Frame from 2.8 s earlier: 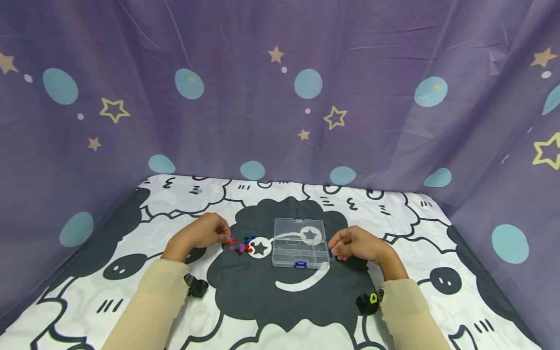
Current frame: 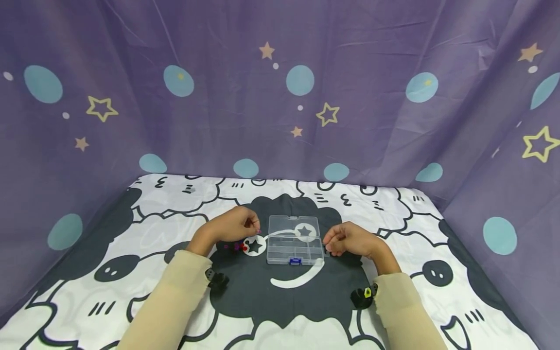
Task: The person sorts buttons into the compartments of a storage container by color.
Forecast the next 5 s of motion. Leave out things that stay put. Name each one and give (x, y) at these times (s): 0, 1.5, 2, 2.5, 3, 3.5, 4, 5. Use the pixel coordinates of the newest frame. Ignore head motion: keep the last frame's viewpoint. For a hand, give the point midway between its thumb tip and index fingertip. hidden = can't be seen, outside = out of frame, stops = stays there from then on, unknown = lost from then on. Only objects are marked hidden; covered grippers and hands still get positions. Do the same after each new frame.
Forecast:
pink button: (259, 233) (279, 243) stops
left hand: (251, 232) (269, 236) (259, 234) (241, 233) (229, 238) (226, 243) (227, 243) (228, 239)

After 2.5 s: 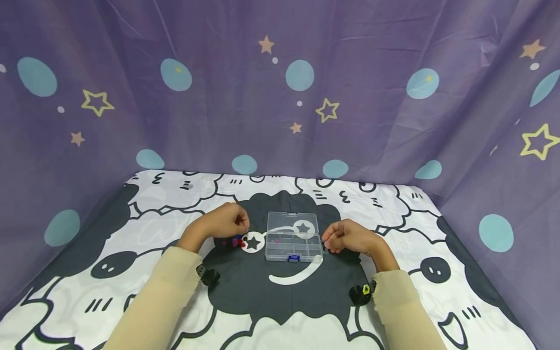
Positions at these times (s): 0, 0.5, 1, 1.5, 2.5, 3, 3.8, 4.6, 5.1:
pink button: hidden (235, 241) (235, 241) (236, 241) (238, 236) (244, 233) (258, 231) (269, 234) (270, 239)
left hand: (240, 230) (228, 235) (224, 240) (226, 240) (227, 236) (234, 232) (248, 230) (261, 233) (262, 235)

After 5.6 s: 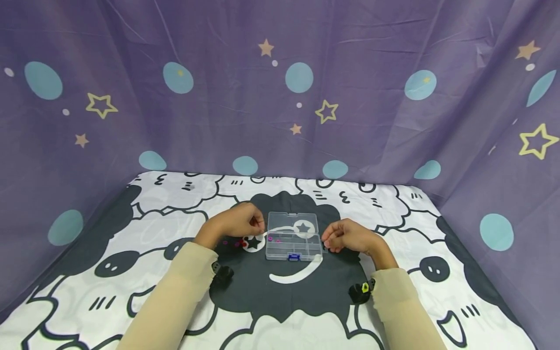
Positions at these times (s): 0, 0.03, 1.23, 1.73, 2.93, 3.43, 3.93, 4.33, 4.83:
pink button: hidden hidden (236, 244) (236, 243) (240, 240) (250, 233) (261, 230) (268, 231) (271, 234)
left hand: (255, 233) (254, 232) (226, 239) (225, 244) (229, 239) (241, 232) (250, 229) (257, 232) (262, 236)

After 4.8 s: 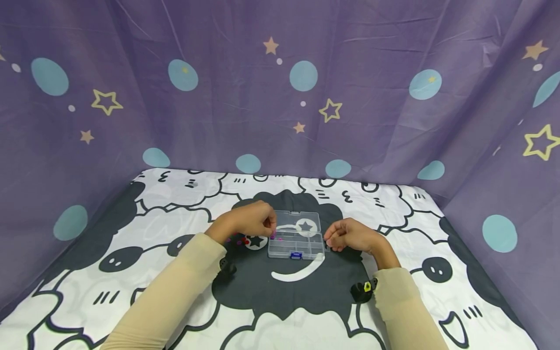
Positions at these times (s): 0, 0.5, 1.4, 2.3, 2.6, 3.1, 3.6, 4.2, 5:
blue button: (249, 231) (249, 231) (249, 231) (249, 231) (249, 231) (250, 230) (252, 227) (260, 222) (279, 229)
left hand: (265, 234) (263, 234) (247, 228) (241, 230) (241, 231) (240, 230) (243, 227) (251, 223) (269, 228)

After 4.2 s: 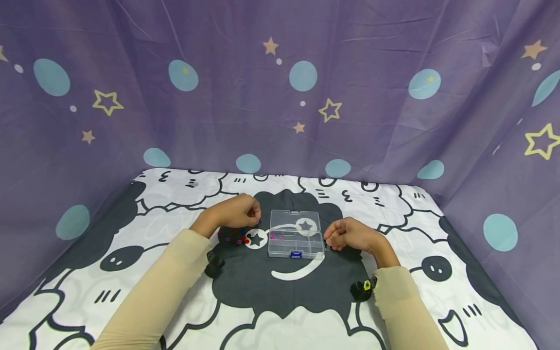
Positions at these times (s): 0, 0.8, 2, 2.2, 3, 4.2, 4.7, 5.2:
blue button: (260, 222) (279, 229) (299, 241) (299, 242) (299, 248) stops
left hand: (251, 223) (269, 227) (290, 241) (290, 242) (276, 234) (239, 227) (234, 229) (234, 232)

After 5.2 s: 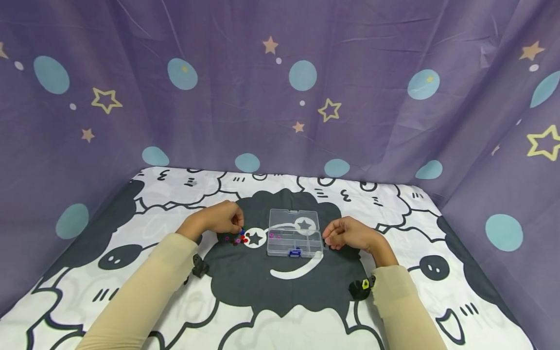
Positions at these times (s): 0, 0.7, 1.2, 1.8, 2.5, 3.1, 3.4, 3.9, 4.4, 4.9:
blue button: (242, 231) (241, 232) (243, 230) (250, 223) (264, 222) (276, 225) (282, 228) (292, 231) (298, 235) (299, 241)
left hand: (233, 231) (231, 230) (233, 228) (240, 224) (256, 223) (267, 226) (272, 228) (281, 231) (287, 235) (291, 240)

